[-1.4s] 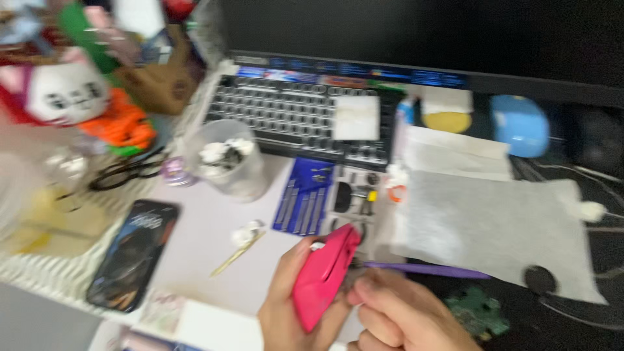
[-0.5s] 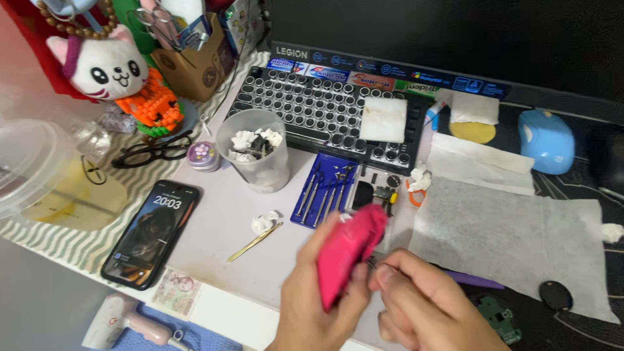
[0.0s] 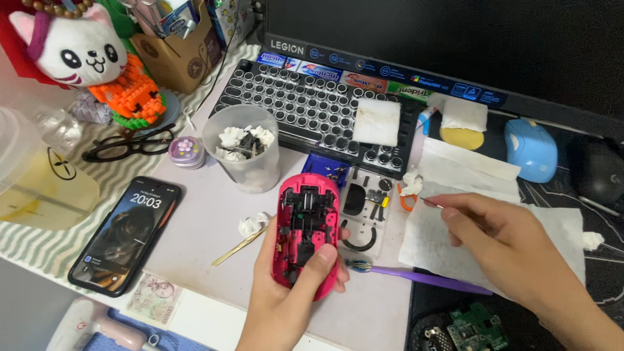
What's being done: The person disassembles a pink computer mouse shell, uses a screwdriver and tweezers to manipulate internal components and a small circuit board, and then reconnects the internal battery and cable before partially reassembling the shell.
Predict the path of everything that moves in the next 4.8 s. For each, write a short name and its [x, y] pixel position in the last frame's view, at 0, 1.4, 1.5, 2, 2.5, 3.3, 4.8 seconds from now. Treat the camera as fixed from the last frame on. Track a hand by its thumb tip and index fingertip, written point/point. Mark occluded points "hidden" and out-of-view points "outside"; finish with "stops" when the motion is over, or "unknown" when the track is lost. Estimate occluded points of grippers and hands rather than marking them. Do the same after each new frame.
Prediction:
pink mouse shell: [307, 234] [299, 236] [300, 236] [301, 239] [302, 239] [307, 240] [329, 251]
small metal screwdriver: [437, 205] [383, 204] [378, 204] [385, 230] [389, 207] [364, 241] [362, 253]
left hand: [331, 242]/[324, 222] [268, 226]/[309, 205] [268, 222]/[307, 205] [301, 238]/[303, 212] [294, 232]/[305, 208] [324, 238]/[317, 209] [339, 257]/[321, 212]
right hand: [447, 214]/[425, 205] [370, 211]/[370, 213] [369, 211]/[373, 215] [375, 237]/[372, 234] [406, 215]/[382, 210] [359, 248]/[373, 262] [369, 261]/[371, 260]

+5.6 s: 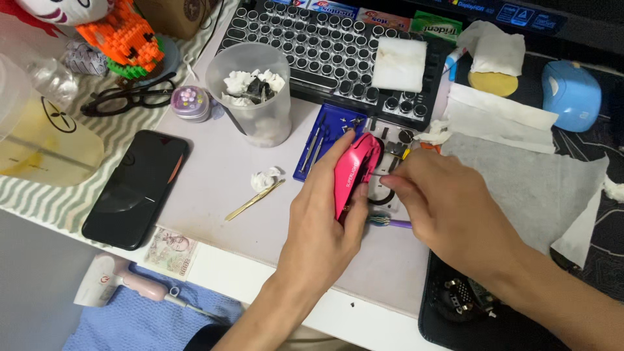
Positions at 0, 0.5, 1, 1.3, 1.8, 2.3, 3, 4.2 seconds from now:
pink mouse shell: [355, 174] [356, 174] [352, 170] [352, 170] [363, 170] [370, 174] [361, 170] [310, 158]
small metal screwdriver: [379, 175] [382, 179] [376, 174] [377, 174] [405, 179] [396, 181] [383, 191] [374, 334]
left hand: [360, 188]/[350, 134] [363, 187]/[352, 136] [360, 185]/[351, 133] [358, 184]/[351, 133] [364, 194]/[359, 134] [364, 202]/[367, 133] [362, 196]/[360, 135] [329, 153]/[325, 128]
right hand: [392, 182]/[404, 193] [392, 174]/[413, 204] [385, 176]/[388, 178] [387, 179]/[391, 183] [394, 182]/[402, 189] [396, 180]/[402, 185] [387, 191]/[381, 185] [352, 315]/[355, 303]

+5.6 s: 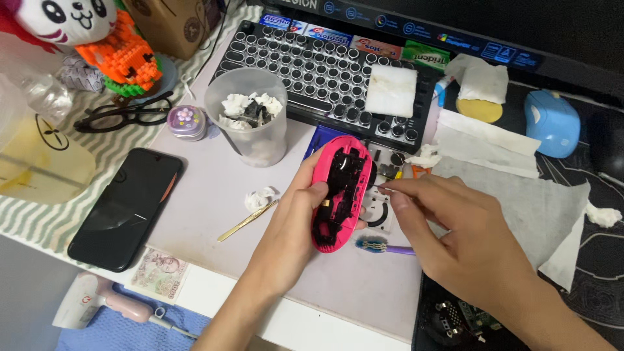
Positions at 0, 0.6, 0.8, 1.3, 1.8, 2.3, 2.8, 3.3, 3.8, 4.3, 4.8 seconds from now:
pink mouse shell: [340, 193] [345, 197] [346, 197] [357, 197] [362, 205] [362, 215] [352, 231] [370, 214] [359, 228] [356, 225] [360, 213]
small metal screwdriver: [392, 191] [403, 197] [401, 197] [391, 207] [382, 206] [396, 208] [386, 245] [399, 210] [397, 251] [394, 245] [397, 220]
left hand: [321, 184]/[348, 148] [326, 189]/[350, 148] [327, 189]/[349, 148] [342, 197]/[361, 157] [355, 196]/[360, 159] [350, 197]/[361, 158] [352, 201]/[379, 195] [364, 198]/[382, 161] [358, 189]/[384, 186] [357, 184]/[385, 188] [361, 184]/[379, 167]
right hand: [397, 206]/[382, 190] [399, 202]/[389, 201] [397, 202]/[390, 206] [392, 215]/[387, 220] [394, 213]/[404, 229] [379, 213]/[382, 210] [378, 250]/[379, 239] [391, 215]/[388, 213] [389, 248]/[407, 255] [392, 237]/[390, 242] [392, 222]/[386, 215]

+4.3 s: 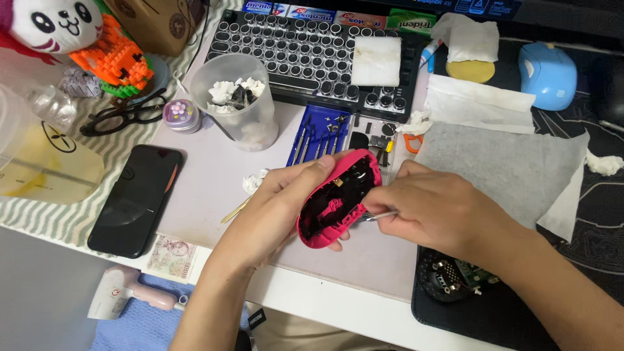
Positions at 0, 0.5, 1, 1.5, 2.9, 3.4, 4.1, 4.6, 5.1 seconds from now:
pink mouse shell: [338, 198] [341, 187] [314, 170] [291, 165] [288, 190] [296, 191] [317, 202] [315, 201] [331, 202]
small metal screwdriver: [381, 215] [383, 191] [404, 158] [397, 165] [394, 159] [377, 213] [411, 230] [412, 239] [426, 231]
left hand: [332, 157]/[367, 161] [335, 157]/[358, 140] [285, 153]/[309, 125] [278, 143]/[294, 138] [298, 184]/[290, 158] [361, 216]/[304, 166] [380, 232]/[332, 183] [376, 232]/[332, 181] [389, 238]/[339, 169]
right hand: [379, 208]/[376, 213] [378, 194]/[371, 187] [393, 166]/[391, 165] [397, 174]/[380, 169] [393, 176]/[391, 187] [376, 210]/[368, 214] [397, 236]/[385, 228] [395, 243]/[385, 229] [411, 237]/[401, 233]

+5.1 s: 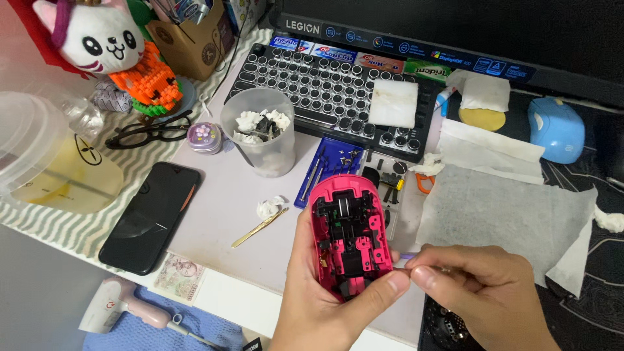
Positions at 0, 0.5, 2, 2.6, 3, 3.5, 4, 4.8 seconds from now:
pink mouse shell: [350, 234] [351, 236] [395, 275] [398, 277] [399, 279] [404, 280] [412, 291] [386, 271]
small metal screwdriver: [437, 269] [436, 280] [442, 298] [453, 303] [450, 303] [472, 282] [470, 294] [461, 275]
left hand: [405, 275]/[358, 202] [405, 275]/[367, 208] [417, 309]/[390, 211] [415, 316]/[382, 210] [425, 320]/[381, 207] [433, 312]/[394, 225] [426, 307]/[411, 242] [420, 285]/[381, 217]
right hand: [421, 274]/[411, 269] [415, 282]/[404, 258] [416, 266]/[435, 250] [410, 312]/[436, 250] [410, 308]/[433, 249] [434, 267]/[438, 229] [432, 281]/[440, 286] [419, 272]/[424, 260]

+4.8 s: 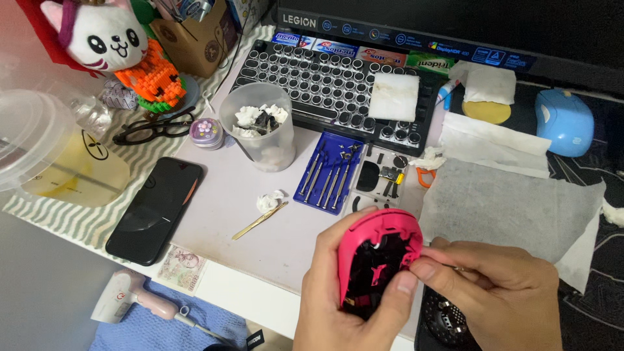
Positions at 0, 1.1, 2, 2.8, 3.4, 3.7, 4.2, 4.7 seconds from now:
pink mouse shell: [378, 261] [352, 242] [354, 248] [352, 245] [358, 252] [369, 256] [373, 253] [336, 229]
small metal screwdriver: [458, 268] [417, 259] [401, 261] [411, 264] [398, 255] [406, 259] [405, 258] [496, 204]
left hand: [410, 275]/[374, 208] [377, 244]/[352, 205] [377, 254]/[346, 206] [374, 249]/[341, 204] [383, 257]/[349, 206] [392, 263]/[359, 210] [393, 264]/[371, 215] [353, 212]/[348, 198]
right hand: [416, 265]/[421, 253] [421, 260]/[409, 248] [421, 274]/[414, 266] [403, 287]/[405, 251] [413, 277]/[438, 297] [423, 277]/[415, 278] [411, 274]/[405, 289] [488, 211]/[478, 202]

